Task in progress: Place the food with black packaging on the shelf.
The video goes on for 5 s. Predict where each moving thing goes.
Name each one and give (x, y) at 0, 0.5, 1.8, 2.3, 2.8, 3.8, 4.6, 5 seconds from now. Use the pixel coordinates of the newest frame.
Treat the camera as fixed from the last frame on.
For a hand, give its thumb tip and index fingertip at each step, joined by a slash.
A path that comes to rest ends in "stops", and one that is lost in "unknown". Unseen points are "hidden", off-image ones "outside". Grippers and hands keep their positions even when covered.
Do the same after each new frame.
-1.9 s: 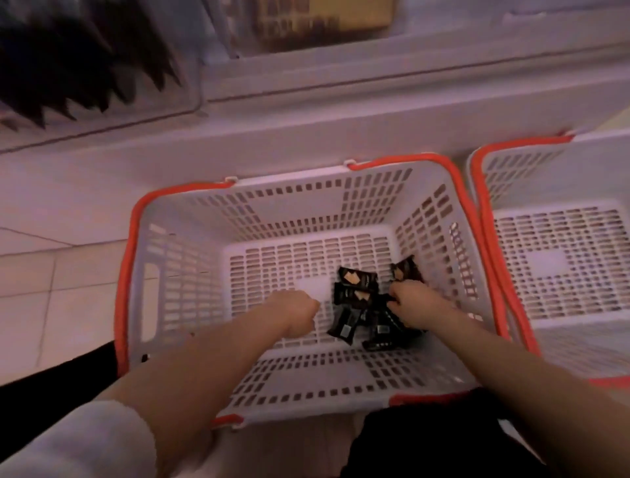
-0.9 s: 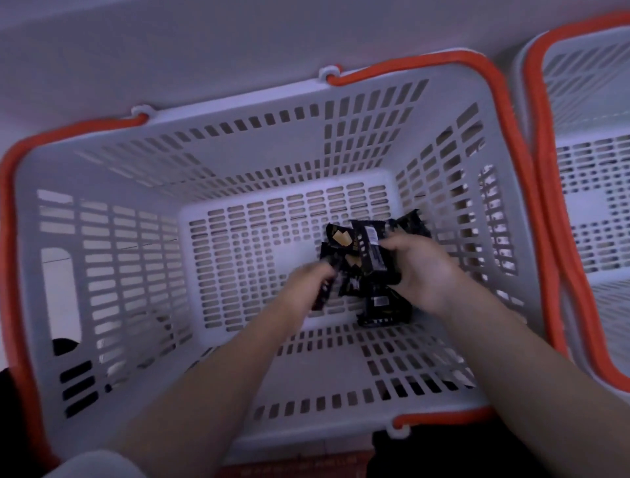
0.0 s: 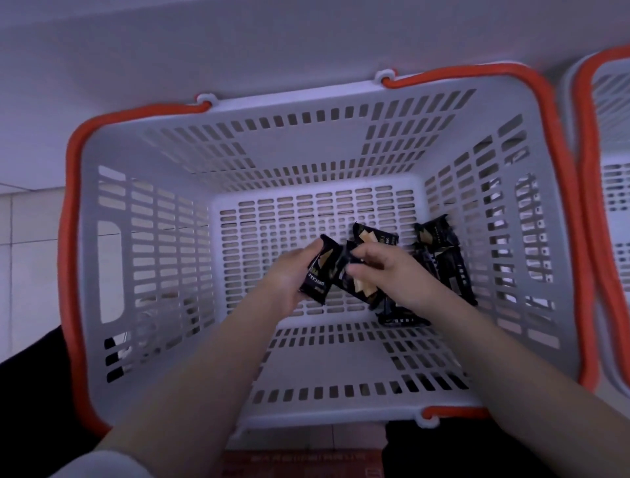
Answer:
bunch of black snack packets: (321, 268) (327, 279) (332, 260) (325, 263) (287, 238) hidden hidden hidden
left hand: (323, 239)/(330, 254) (313, 226)/(339, 267) (326, 239)/(324, 239) (331, 253)/(320, 247) (284, 222)/(283, 214) unknown
right hand: (345, 266)/(343, 267) (337, 264)/(334, 247) (348, 266)/(336, 252) (362, 244)/(366, 230) (364, 244)/(367, 233) unknown

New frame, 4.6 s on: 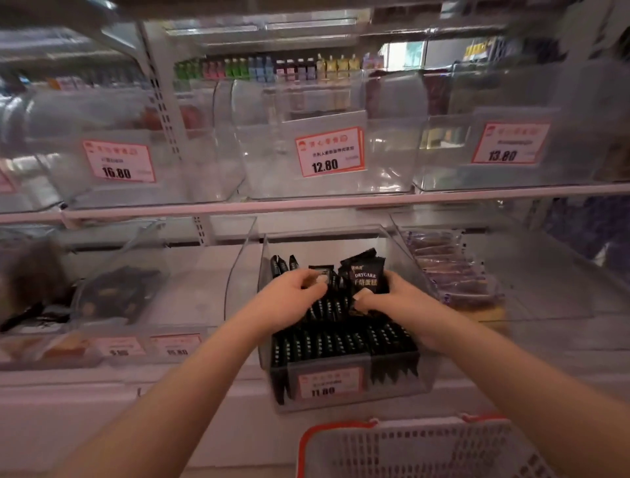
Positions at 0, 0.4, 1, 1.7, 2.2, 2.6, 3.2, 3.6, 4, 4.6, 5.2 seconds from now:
bunch of black snack packets: (364, 279) (355, 266) (321, 264) (324, 265) (315, 266) (319, 267) (316, 266) (326, 274) (326, 274) hidden hidden
left hand: (329, 283)/(326, 272) (313, 276)/(335, 281) (302, 271)/(306, 266) (314, 270)/(307, 260) (299, 280)/(298, 259) (318, 276)/(306, 259) (294, 286)/(297, 262) (323, 289)/(325, 272) (429, 394)/(417, 382) outside outside
right hand: (352, 299)/(357, 280) (349, 284)/(356, 277) (310, 278)/(336, 252) (328, 269)/(330, 254) (318, 280)/(317, 255) (330, 283)/(314, 252) (328, 283)/(324, 264) (337, 285)/(331, 262) (461, 418)/(453, 414) outside outside

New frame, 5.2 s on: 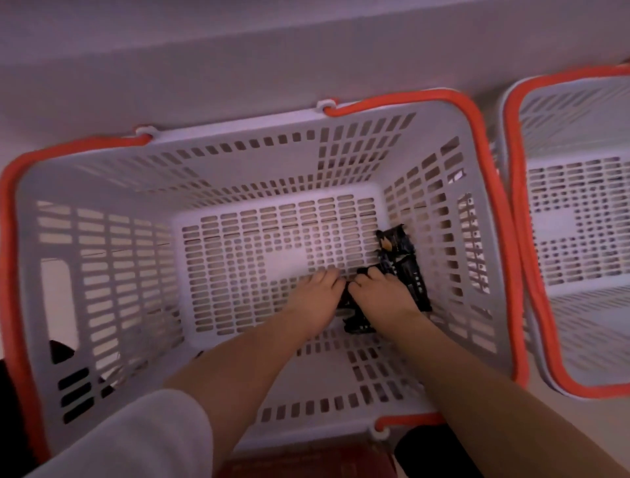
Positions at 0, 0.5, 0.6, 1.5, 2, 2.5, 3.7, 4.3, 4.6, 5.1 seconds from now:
bunch of black snack packets: (348, 296) (344, 283) (329, 275) (244, 379) (277, 310) (271, 302) (259, 307) (249, 321) (259, 312) (259, 291)
left hand: (332, 305)/(345, 270) (342, 296)/(329, 270) (336, 289)/(319, 273) (246, 359)/(252, 365) (271, 311)/(281, 305) (277, 294)/(279, 288) (250, 296)/(273, 285) (232, 297)/(243, 270) (265, 310)/(256, 281) (267, 287)/(264, 270)
right hand: (360, 297)/(348, 277) (387, 267)/(386, 268) (379, 266)/(379, 262) (241, 376)/(273, 294) (278, 316)/(287, 300) (385, 291)/(390, 280) (277, 326)/(279, 297) (262, 333)/(285, 323) (254, 321)/(267, 308) (258, 308)/(252, 310)

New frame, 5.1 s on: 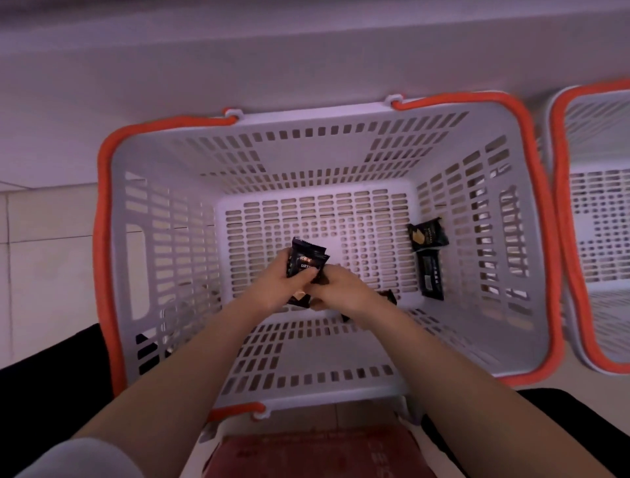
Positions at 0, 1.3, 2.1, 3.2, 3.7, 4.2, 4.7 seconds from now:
bunch of black snack packets: (306, 269) (295, 284) (284, 286) hidden hidden hidden hidden
left hand: (313, 266)/(308, 252) (279, 256)/(303, 258) (294, 287)/(273, 261) unknown
right hand: (305, 284)/(299, 286) (306, 278)/(321, 247) (372, 304)/(370, 298) (294, 221)/(250, 131) unknown

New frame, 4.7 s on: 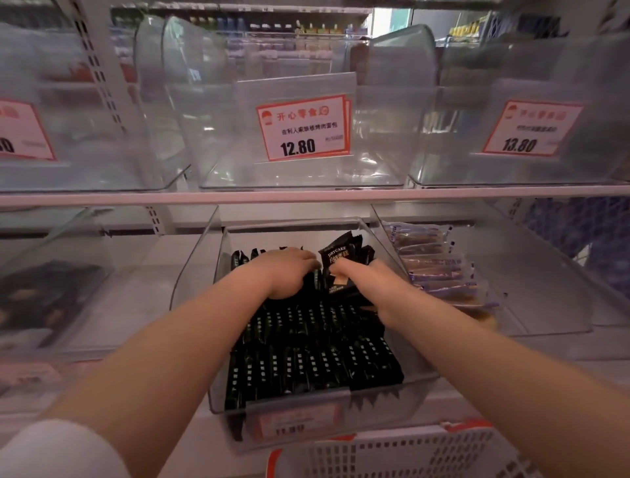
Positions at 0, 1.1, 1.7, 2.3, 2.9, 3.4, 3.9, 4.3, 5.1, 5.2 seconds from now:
bunch of black snack packets: (345, 262) (328, 261) (326, 261) (322, 255) stops
left hand: (301, 275)/(319, 260) (323, 277)/(313, 250) (327, 273)/(314, 247) (396, 316)/(390, 297) outside outside outside outside outside outside
right hand: (326, 268)/(344, 269) (351, 274)/(338, 254) (344, 269)/(341, 262) (445, 338)/(447, 335) outside outside outside outside outside outside

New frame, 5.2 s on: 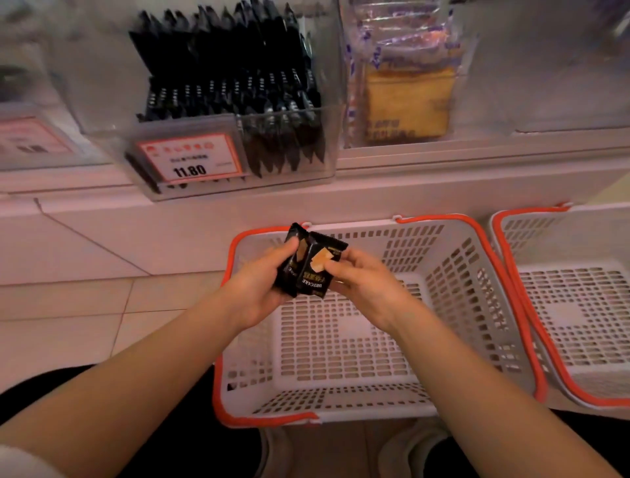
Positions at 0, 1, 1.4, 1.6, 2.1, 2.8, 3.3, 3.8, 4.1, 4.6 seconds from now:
black snack packet: (293, 258) (261, 135) outside outside outside outside outside outside outside outside
black snack packet: (320, 264) (303, 170) (305, 5) outside outside (266, 1) (263, 2) (254, 24) (264, 14) outside
left hand: (297, 240)/(316, 242) (293, 188)/(285, 139) (270, 1)/outside (280, 17)/(280, 12) (292, 38)/(297, 33) (256, 24)/outside (261, 45)/(239, 5) (259, 40)/outside (263, 37)/outside (265, 40)/(260, 2)
right hand: (321, 264)/(317, 254) (306, 183)/(294, 104) (295, 6)/outside outside outside (275, 16)/outside (278, 3)/(277, 3) (276, 54)/outside (266, 36)/(267, 5) (278, 18)/(273, 21)

